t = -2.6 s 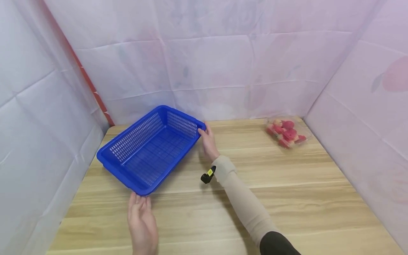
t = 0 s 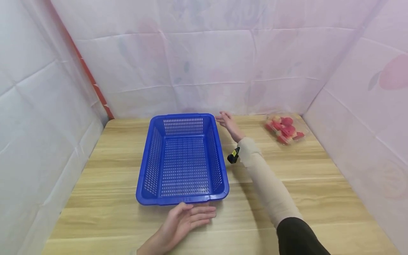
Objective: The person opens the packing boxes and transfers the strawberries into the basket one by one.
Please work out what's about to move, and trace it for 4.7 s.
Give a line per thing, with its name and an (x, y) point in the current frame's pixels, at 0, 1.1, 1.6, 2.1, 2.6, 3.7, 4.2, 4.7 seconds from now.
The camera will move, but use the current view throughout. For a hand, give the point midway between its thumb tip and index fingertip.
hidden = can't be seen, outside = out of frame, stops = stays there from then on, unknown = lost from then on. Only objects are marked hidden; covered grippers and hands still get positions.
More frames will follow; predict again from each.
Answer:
clear plastic strawberry box: (286, 129) (285, 129) (281, 133) (276, 141) (267, 150) (266, 154) stops
pale-topped red strawberry: hidden hidden (270, 126) (263, 135) (254, 149) (254, 155) stops
left hand: (206, 208) (211, 212) (209, 210) (212, 211) (241, 225) (254, 172) (255, 168) (258, 167)
right hand: (229, 112) (283, 128) (282, 137) (280, 149) (278, 164) (257, 167) (262, 165) (263, 165)

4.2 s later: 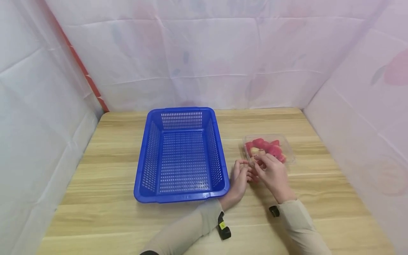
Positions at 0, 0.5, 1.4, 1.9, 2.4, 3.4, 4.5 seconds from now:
clear plastic strawberry box: (268, 151) (268, 150) (265, 149) (265, 150) (261, 148) (259, 155) (260, 158)
pale-topped red strawberry: (255, 151) (256, 150) (252, 150) (252, 150) (249, 149) (249, 156) (249, 156)
left hand: (256, 164) (259, 163) (258, 164) (258, 164) (256, 164) (254, 169) (220, 227)
right hand: (264, 161) (264, 161) (259, 167) (260, 164) (258, 163) (256, 112) (253, 111)

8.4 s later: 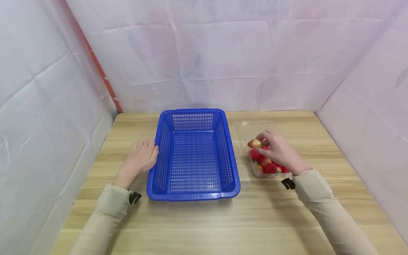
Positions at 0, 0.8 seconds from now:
pale-topped red strawberry: (254, 144) (232, 129)
right hand: (265, 147) (240, 132)

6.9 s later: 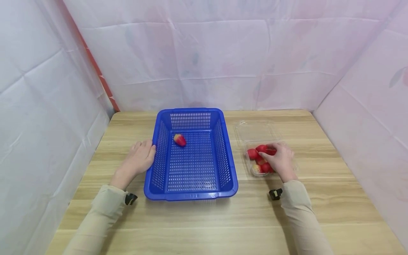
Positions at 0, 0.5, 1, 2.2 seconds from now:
round red strawberry: (262, 149) (262, 145) (261, 141) (216, 117)
right hand: (272, 150) (272, 147) (269, 142) (221, 117)

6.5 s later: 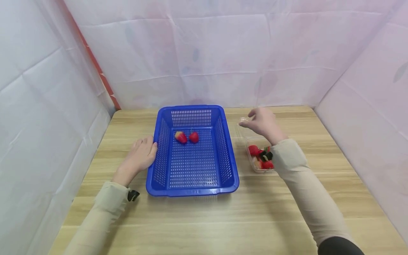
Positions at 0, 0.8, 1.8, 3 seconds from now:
red strawberry with stem: hidden (277, 156) (275, 154) (266, 137)
right hand: (252, 120) (292, 154) (283, 157) (272, 139)

